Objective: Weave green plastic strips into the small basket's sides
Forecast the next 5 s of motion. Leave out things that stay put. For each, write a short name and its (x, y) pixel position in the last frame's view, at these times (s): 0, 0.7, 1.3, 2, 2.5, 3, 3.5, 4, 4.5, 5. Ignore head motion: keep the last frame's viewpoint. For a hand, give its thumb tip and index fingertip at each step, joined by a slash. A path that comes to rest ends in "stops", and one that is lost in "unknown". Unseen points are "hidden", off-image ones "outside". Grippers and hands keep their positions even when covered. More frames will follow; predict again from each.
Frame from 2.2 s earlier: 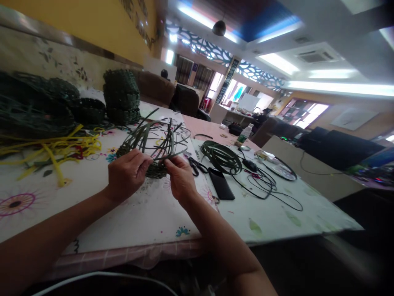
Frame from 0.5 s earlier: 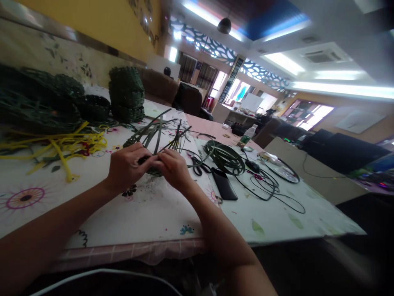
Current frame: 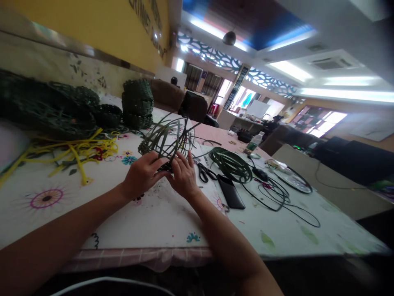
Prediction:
small unfinished green woven basket: (161, 152) (167, 156) (167, 156) (163, 159) (163, 160) (163, 160) (162, 160) stops
left hand: (169, 170)/(168, 161) (159, 162)/(154, 159) (159, 158)/(156, 151) (159, 160)/(157, 159) (162, 162)/(159, 160) (164, 166)/(161, 165) (166, 164)/(160, 164) (168, 165)/(162, 165) (166, 164)/(160, 164) (169, 166)/(161, 167)
right hand: (163, 171)/(166, 160) (177, 160)/(173, 159) (177, 161)/(171, 161) (175, 163)/(169, 162) (174, 164)/(168, 163) (182, 158)/(180, 158) (175, 162)/(172, 162) (174, 164)/(171, 164) (172, 165)/(168, 160) (169, 169)/(177, 162)

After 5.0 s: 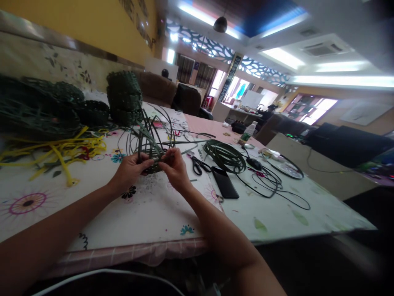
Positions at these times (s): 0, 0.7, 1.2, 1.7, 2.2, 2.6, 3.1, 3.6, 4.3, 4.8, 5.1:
left hand: (158, 161)/(150, 162) (154, 154)/(148, 160) (150, 150)/(143, 157) (154, 154)/(147, 162) (154, 153)/(147, 160) (153, 151)/(147, 158) (151, 149)/(145, 157) (146, 147)/(141, 154) (143, 148)/(139, 153) (145, 149)/(140, 154) (147, 147)/(140, 154)
right hand: (159, 164)/(167, 157) (158, 161)/(168, 150) (165, 157)/(171, 149) (158, 161)/(158, 156) (160, 160)/(163, 161) (160, 158)/(160, 157) (161, 158)/(164, 160) (171, 152)/(166, 152) (170, 153)/(166, 155) (160, 159)/(156, 155) (159, 161)/(154, 156)

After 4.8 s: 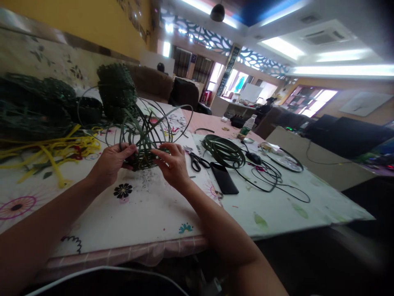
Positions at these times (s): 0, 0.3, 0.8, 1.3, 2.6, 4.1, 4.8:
left hand: (139, 146)/(134, 152) (140, 144)/(134, 152) (138, 144)/(133, 151) (136, 144)/(131, 151) (148, 158)/(145, 157) (150, 157)/(143, 158) (149, 154)/(142, 156)
right hand: (155, 157)/(151, 152) (154, 158)/(149, 153) (152, 160)/(151, 150) (151, 162)/(146, 153) (155, 156)/(158, 147) (151, 159)/(160, 151) (151, 159)/(161, 152)

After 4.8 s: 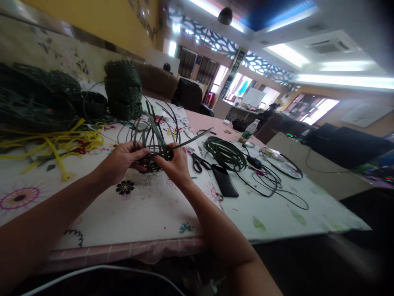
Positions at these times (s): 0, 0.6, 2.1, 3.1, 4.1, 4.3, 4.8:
left hand: (155, 153)/(147, 154) (155, 153)/(149, 154) (151, 150)/(144, 153) (152, 153)/(152, 154) (152, 157)/(156, 156) (153, 156)/(156, 155) (153, 156)/(154, 149)
right hand: (155, 157)/(165, 151) (163, 150)/(166, 145) (165, 153)/(168, 155) (165, 153)/(167, 156) (164, 153)/(166, 157) (163, 152)/(165, 157) (158, 155)/(155, 154)

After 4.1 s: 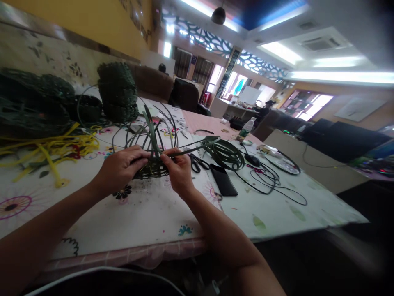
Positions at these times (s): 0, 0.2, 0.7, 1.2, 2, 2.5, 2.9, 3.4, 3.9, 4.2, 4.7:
left hand: (148, 160)/(152, 159) (149, 159)/(152, 158) (149, 158)/(150, 151) (147, 156)/(149, 149) (149, 159)/(152, 156) (150, 160)/(152, 157) (152, 162)/(154, 160) (151, 162)/(153, 161) (153, 163)/(156, 163) (155, 165)/(157, 163) (152, 157)/(149, 159)
right hand: (160, 155)/(162, 159) (158, 154)/(161, 159) (154, 157)/(150, 156) (161, 155)/(159, 150) (160, 156)/(153, 157) (158, 158)/(152, 156) (158, 157)/(154, 151) (160, 156)/(155, 154) (158, 156)/(157, 157) (157, 157)/(156, 160) (159, 156)/(160, 158)

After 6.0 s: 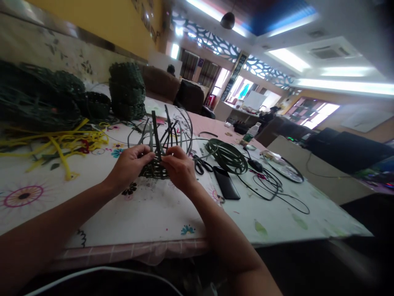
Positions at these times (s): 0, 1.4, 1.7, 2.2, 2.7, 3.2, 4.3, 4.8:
small unfinished green woven basket: (156, 163) (157, 148) (157, 148) (155, 161) (156, 166) (153, 166) (149, 166) (149, 167)
left hand: (157, 153)/(152, 159) (153, 163)/(153, 142) (145, 159)/(146, 152) (130, 170)/(133, 168) (129, 173)/(132, 172) (130, 173)/(133, 172) (124, 158)/(113, 151) (126, 160)/(124, 148)
right hand: (161, 160)/(159, 162) (165, 160)/(167, 147) (166, 162)/(162, 155) (178, 158)/(175, 165) (179, 153)/(180, 152) (171, 161)/(169, 156) (173, 162)/(169, 150) (173, 162)/(171, 151)

